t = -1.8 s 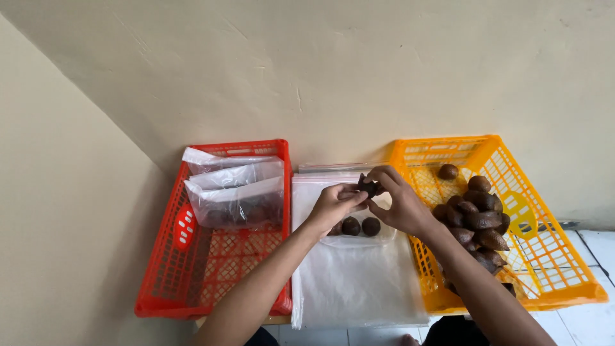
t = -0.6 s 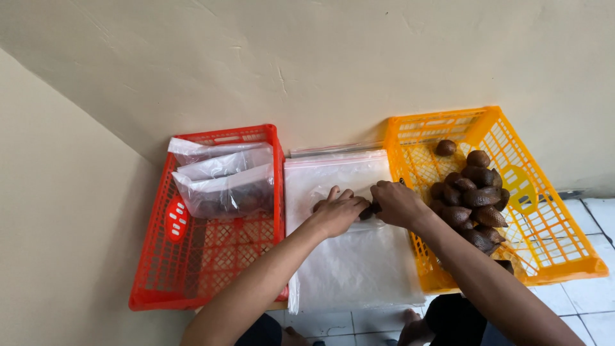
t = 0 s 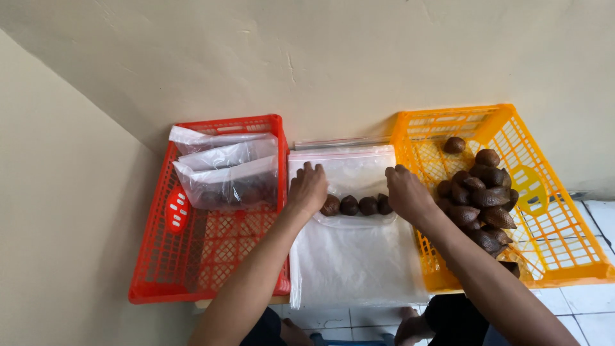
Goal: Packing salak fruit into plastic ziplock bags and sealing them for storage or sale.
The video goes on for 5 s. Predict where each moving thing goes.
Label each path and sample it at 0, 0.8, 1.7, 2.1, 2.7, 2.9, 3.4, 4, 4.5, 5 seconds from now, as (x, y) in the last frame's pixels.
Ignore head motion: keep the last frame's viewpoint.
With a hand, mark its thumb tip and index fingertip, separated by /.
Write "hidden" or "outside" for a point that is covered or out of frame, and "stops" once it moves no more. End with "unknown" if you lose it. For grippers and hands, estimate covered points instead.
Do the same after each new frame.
clear ziplock bag: (355, 205) (352, 207) (354, 187) (355, 185) (362, 172) (362, 163) (353, 170) (355, 182) (363, 185) (361, 172)
dark salak fruit: (384, 205) (384, 205) (380, 192) (385, 193) (395, 180) (393, 171) (386, 190) (387, 192) (396, 196) (393, 187)
reddish-brown salak fruit: (330, 205) (330, 205) (323, 191) (324, 193) (329, 189) (328, 179) (321, 191) (326, 200) (332, 207) (329, 198)
dark salak fruit: (349, 206) (349, 206) (345, 192) (347, 193) (354, 187) (353, 177) (345, 191) (349, 198) (356, 206) (353, 196)
dark salak fruit: (368, 206) (368, 206) (365, 195) (369, 195) (377, 184) (376, 176) (367, 190) (369, 193) (378, 202) (374, 193)
left hand: (324, 183)/(320, 172) (315, 204)/(309, 191) (300, 174)/(298, 170) (293, 179)/(297, 178) (292, 158)/(301, 165) (289, 155)/(297, 154) (298, 164)/(296, 160) (295, 176)/(304, 172) (303, 172)/(306, 178) (308, 168)/(303, 163)
right hand: (393, 189)/(391, 182) (387, 197)/(393, 191) (414, 184)/(406, 169) (413, 173)/(408, 180) (442, 140)/(421, 150) (437, 152)/(420, 146) (410, 160)/(412, 155) (420, 165)/(416, 161) (424, 166)/(409, 171) (427, 161)/(417, 158)

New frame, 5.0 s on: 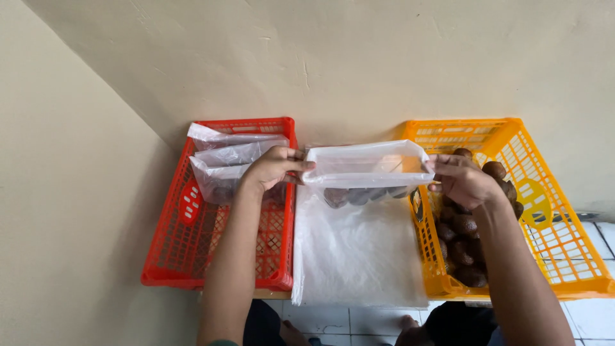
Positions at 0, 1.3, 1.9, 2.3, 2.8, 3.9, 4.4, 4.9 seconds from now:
clear ziplock bag: (367, 173) (358, 183) (368, 174) (364, 178) (369, 179) (361, 175) stops
dark salak fruit: (398, 190) (389, 200) (393, 197) (393, 195) hidden (392, 202) stops
dark salak fruit: (379, 193) (373, 202) (378, 200) (376, 197) (377, 194) (373, 204) stops
left hand: (317, 166)/(312, 162) (305, 175)/(304, 171) (313, 157)/(316, 157) (299, 157)/(303, 149) (311, 172)/(318, 161) (296, 153)/(298, 137) (302, 160)/(307, 152) (307, 147)/(297, 154)
right hand: (432, 166)/(423, 164) (416, 172)/(414, 175) (435, 162)/(424, 157) (431, 162)/(434, 155) (440, 165)/(428, 167) (432, 162)/(436, 155) (441, 163)/(433, 157) (436, 162)/(436, 173)

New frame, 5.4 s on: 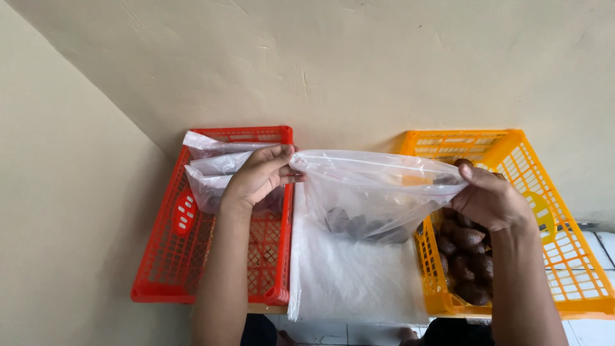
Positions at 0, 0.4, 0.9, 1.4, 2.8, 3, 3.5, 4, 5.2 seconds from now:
clear ziplock bag: (371, 192) (370, 185) (369, 183) (367, 183) (374, 182) (373, 179) (373, 180) (370, 182) (370, 187)
reddish-brown salak fruit: (337, 220) (334, 219) (335, 215) (333, 222) (336, 224) (333, 217) (333, 223) (332, 226) (333, 233)
left hand: (291, 150)/(295, 157) (289, 156)/(294, 144) (309, 154)/(284, 148) (290, 158)/(299, 157) (297, 147)/(288, 131) (302, 146)/(287, 125) (274, 147)/(295, 142) (282, 137)/(286, 134) (291, 164)/(288, 166)
right hand: (463, 169)/(436, 174) (470, 168)/(466, 170) (444, 164)/(454, 158) (474, 157)/(459, 149) (458, 154)/(456, 146) (465, 152)/(471, 145) (480, 149)/(473, 128) (494, 151)/(487, 136) (485, 149)/(466, 155)

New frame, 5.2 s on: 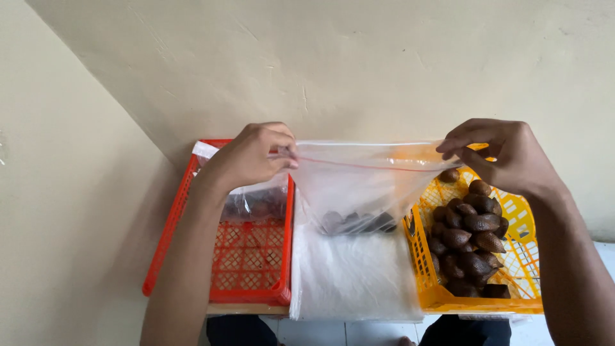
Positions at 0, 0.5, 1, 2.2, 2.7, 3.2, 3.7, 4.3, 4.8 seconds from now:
clear ziplock bag: (363, 183) (363, 145) (359, 221) (353, 253) (351, 252) stops
dark salak fruit: (386, 223) (387, 197) (380, 193) stops
reddish-brown salak fruit: (332, 223) (332, 198) (331, 195) (334, 208) (329, 207) (323, 192) stops
dark salak fruit: (352, 224) (352, 199) (351, 191) (349, 195) (345, 198) (341, 192) stops
dark salak fruit: (369, 224) (369, 198) (366, 191) (366, 193) (363, 195) (360, 195) stops
left hand: (295, 163)/(292, 165) (295, 103)/(297, 106) (283, 233)/(294, 218) (353, 235)/(342, 211) (354, 242)/(339, 221) (355, 241)/(334, 220) (347, 241)/(332, 219) (340, 221)/(327, 203) (338, 216)/(325, 196)
right hand: (458, 149)/(443, 154) (446, 101)/(443, 93) (445, 263)/(438, 251) (353, 206)/(355, 190) (353, 206)/(351, 192) (355, 215)/(350, 194) (349, 216)/(344, 190) (353, 216)/(360, 197) (352, 215)/(364, 199)

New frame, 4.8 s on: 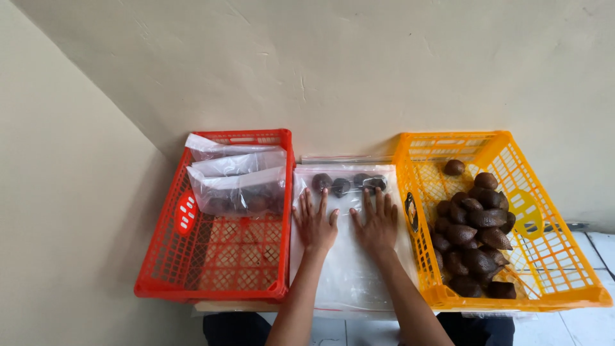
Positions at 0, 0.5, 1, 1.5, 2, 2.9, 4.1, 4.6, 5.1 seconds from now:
clear ziplock bag: (350, 242) (351, 243) (350, 241) (349, 242) (349, 243) (351, 247) (345, 167) (373, 169) (374, 181)
left hand: (338, 210)/(324, 189) (339, 218)/(333, 201) (339, 216)/(334, 198) (338, 223)/(336, 206) (339, 241)/(335, 221) (335, 291)/(335, 272) (297, 134)/(292, 127) (331, 140)/(326, 139) (350, 151)/(346, 147)
right hand: (352, 209)/(365, 192) (343, 218)/(345, 198) (344, 216)/(352, 196) (341, 224)/(342, 206) (347, 245)/(348, 223) (345, 330)/(350, 300) (381, 136)/(384, 135) (345, 149)/(352, 125) (350, 149)/(350, 148)

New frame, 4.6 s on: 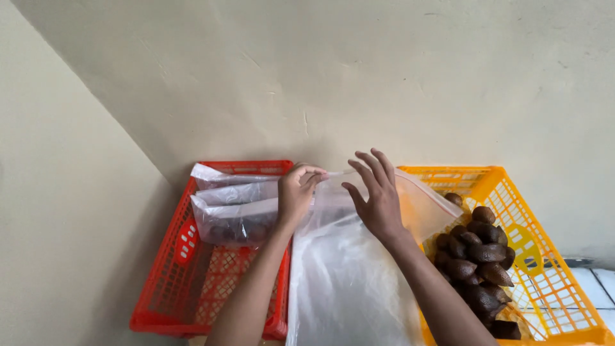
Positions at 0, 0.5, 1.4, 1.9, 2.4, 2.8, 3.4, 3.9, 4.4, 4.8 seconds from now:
clear ziplock bag: (370, 204) (371, 215) (364, 217) (364, 217) (363, 216) (359, 215) (353, 213) (349, 212) (345, 214) (342, 214)
left hand: (330, 175)/(325, 174) (348, 186)/(344, 182) (339, 190)/(340, 190) (344, 189)/(341, 192) (346, 190)/(342, 193) (348, 191)/(342, 194) (344, 187)/(339, 191) (351, 192)/(350, 191) stops
right hand: (343, 184)/(350, 162) (348, 184)/(348, 184) (348, 192)/(350, 186) (348, 192)/(349, 190) (351, 193)/(350, 191) (352, 194)/(351, 192) (360, 191)/(359, 189) stops

